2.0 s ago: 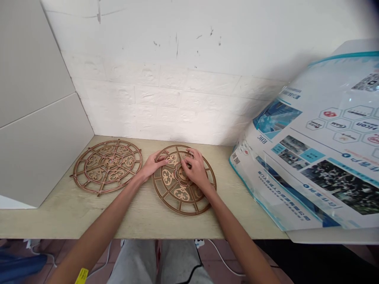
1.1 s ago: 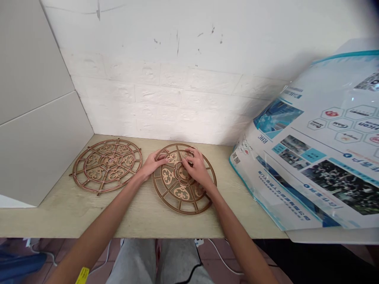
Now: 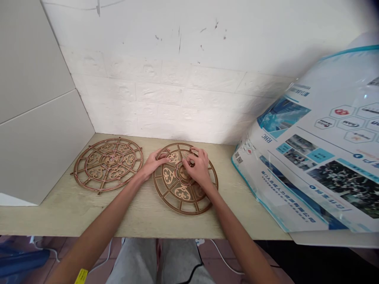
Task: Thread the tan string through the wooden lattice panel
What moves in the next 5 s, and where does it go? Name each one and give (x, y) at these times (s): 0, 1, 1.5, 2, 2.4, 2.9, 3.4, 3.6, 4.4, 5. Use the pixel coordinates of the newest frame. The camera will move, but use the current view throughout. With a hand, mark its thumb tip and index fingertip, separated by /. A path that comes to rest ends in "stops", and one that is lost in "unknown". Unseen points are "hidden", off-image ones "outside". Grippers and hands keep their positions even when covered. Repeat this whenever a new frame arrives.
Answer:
round wooden lattice panel: (185, 175) (185, 173) (185, 173) (185, 173) (182, 165) (182, 178) (182, 182) (183, 182) (182, 181) (181, 174)
left hand: (172, 160)/(171, 151) (172, 159)/(170, 149) (172, 159)/(170, 149) (172, 160)/(170, 150) (168, 155)/(164, 146) (170, 155)/(168, 151) (173, 160)/(171, 156) (173, 160)/(171, 156) (173, 160)/(171, 155) (170, 156)/(167, 151)
right hand: (184, 159)/(188, 164) (185, 159)/(186, 150) (184, 159)/(186, 150) (184, 159)/(187, 149) (204, 150)/(210, 144) (197, 152)/(197, 147) (189, 161)/(178, 157) (187, 160)/(182, 158) (190, 164)/(186, 162) (188, 161)/(186, 161)

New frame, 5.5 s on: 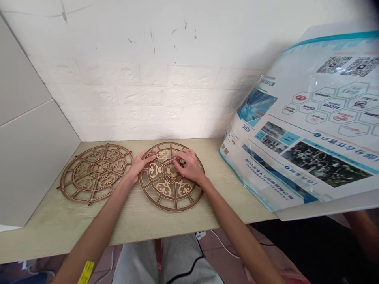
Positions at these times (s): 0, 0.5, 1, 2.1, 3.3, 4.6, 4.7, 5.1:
right hand: (175, 160)/(173, 159) (176, 160)/(177, 167) (172, 159)/(174, 161) (174, 158)/(172, 158) (173, 160)/(172, 156) (173, 159)/(172, 161) (174, 159)/(172, 160) (175, 159)/(171, 156)

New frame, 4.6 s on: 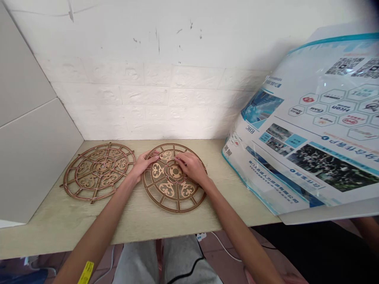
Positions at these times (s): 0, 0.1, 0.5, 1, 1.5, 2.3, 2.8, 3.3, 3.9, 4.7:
left hand: (162, 157)/(160, 153) (162, 157)/(160, 152) (162, 157)/(160, 153) (162, 157)/(160, 153) (161, 157)/(159, 153) (161, 157)/(159, 152) (162, 157)/(160, 152) (162, 157)/(160, 153) (163, 157)/(160, 153) (167, 164)/(153, 149)

